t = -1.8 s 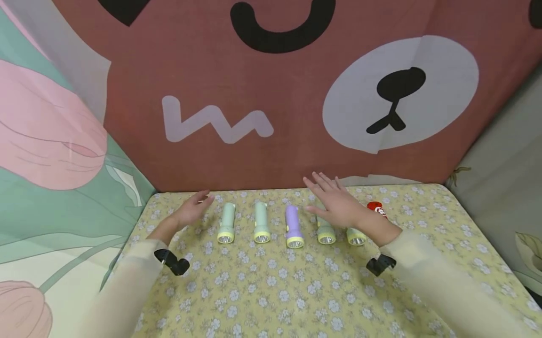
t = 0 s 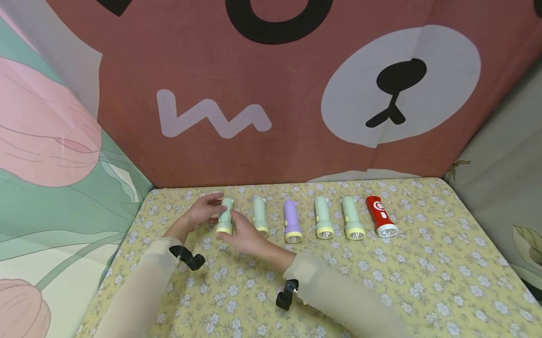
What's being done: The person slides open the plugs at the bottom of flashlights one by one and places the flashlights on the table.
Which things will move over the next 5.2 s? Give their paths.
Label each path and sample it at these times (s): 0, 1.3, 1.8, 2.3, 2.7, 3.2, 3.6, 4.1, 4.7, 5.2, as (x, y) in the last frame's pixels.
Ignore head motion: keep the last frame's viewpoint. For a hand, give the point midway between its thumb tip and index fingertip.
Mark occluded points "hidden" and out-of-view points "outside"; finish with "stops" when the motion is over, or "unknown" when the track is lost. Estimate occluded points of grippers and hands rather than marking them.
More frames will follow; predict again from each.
mint green flashlight with yellow rim: (225, 217) (226, 217) (225, 218) (223, 217) (225, 214) (234, 212) (246, 212) (267, 218) (287, 224) (297, 229)
left hand: (227, 200) (227, 204) (227, 204) (225, 202) (225, 198) (233, 196) (244, 195) (266, 200) (287, 206) (295, 208)
right hand: (225, 220) (227, 220) (227, 221) (225, 221) (227, 218) (236, 218) (249, 219) (271, 227) (291, 235) (302, 241)

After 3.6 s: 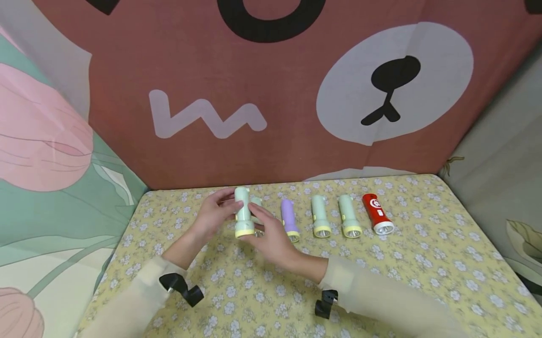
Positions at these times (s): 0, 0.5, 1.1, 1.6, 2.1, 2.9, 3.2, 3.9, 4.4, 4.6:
mint green flashlight with yellow rim: (243, 212) (264, 218) (284, 224) (295, 228) stops
left hand: (241, 196) (263, 201) (283, 206) (292, 207) (293, 209) (295, 205) (296, 207) (297, 209) stops
right hand: (246, 220) (268, 227) (289, 235) (300, 241) (299, 243) (299, 225) (297, 224) (297, 227) stops

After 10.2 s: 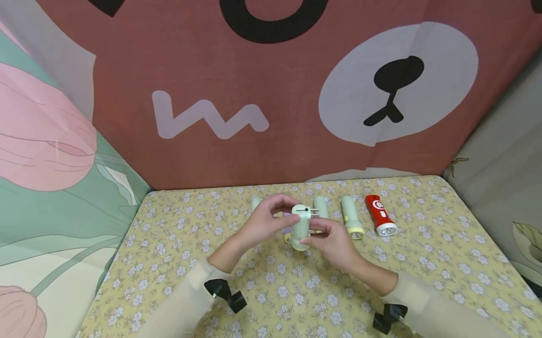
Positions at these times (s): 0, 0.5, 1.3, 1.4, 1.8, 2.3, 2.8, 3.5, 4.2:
mint green flashlight with yellow rim: (301, 228) (300, 226) (298, 222) (298, 222) (293, 216) (289, 213) (274, 206) (238, 205) (211, 208)
left hand: (303, 213) (302, 213) (297, 204) (295, 202) (288, 196) (283, 195) (268, 188) (231, 189) (206, 192)
right hand: (300, 232) (300, 232) (300, 227) (301, 225) (301, 226) (297, 224) (282, 218) (243, 215) (214, 217)

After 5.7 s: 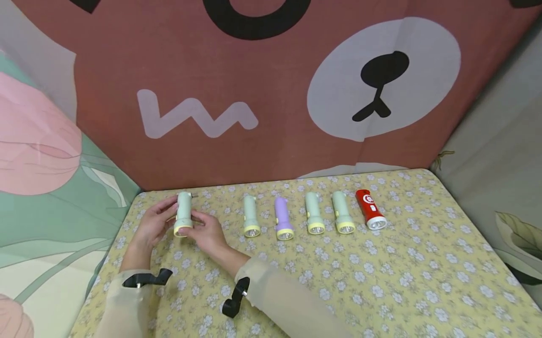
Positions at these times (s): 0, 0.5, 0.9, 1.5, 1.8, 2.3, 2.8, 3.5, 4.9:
left hand: (179, 199) (178, 206) (178, 206) (177, 206) (179, 205) (178, 206) (180, 206) (180, 206) (172, 210)
right hand: (184, 220) (183, 226) (182, 226) (179, 228) (181, 228) (180, 231) (182, 231) (182, 231) (185, 238)

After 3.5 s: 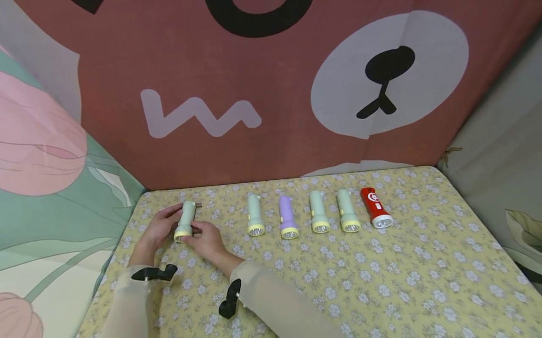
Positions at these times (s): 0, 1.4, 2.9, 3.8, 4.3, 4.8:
left hand: (185, 206) (176, 209) (220, 202) (248, 202) (254, 201) (253, 200)
right hand: (187, 230) (189, 237) (240, 221) (253, 221) stops

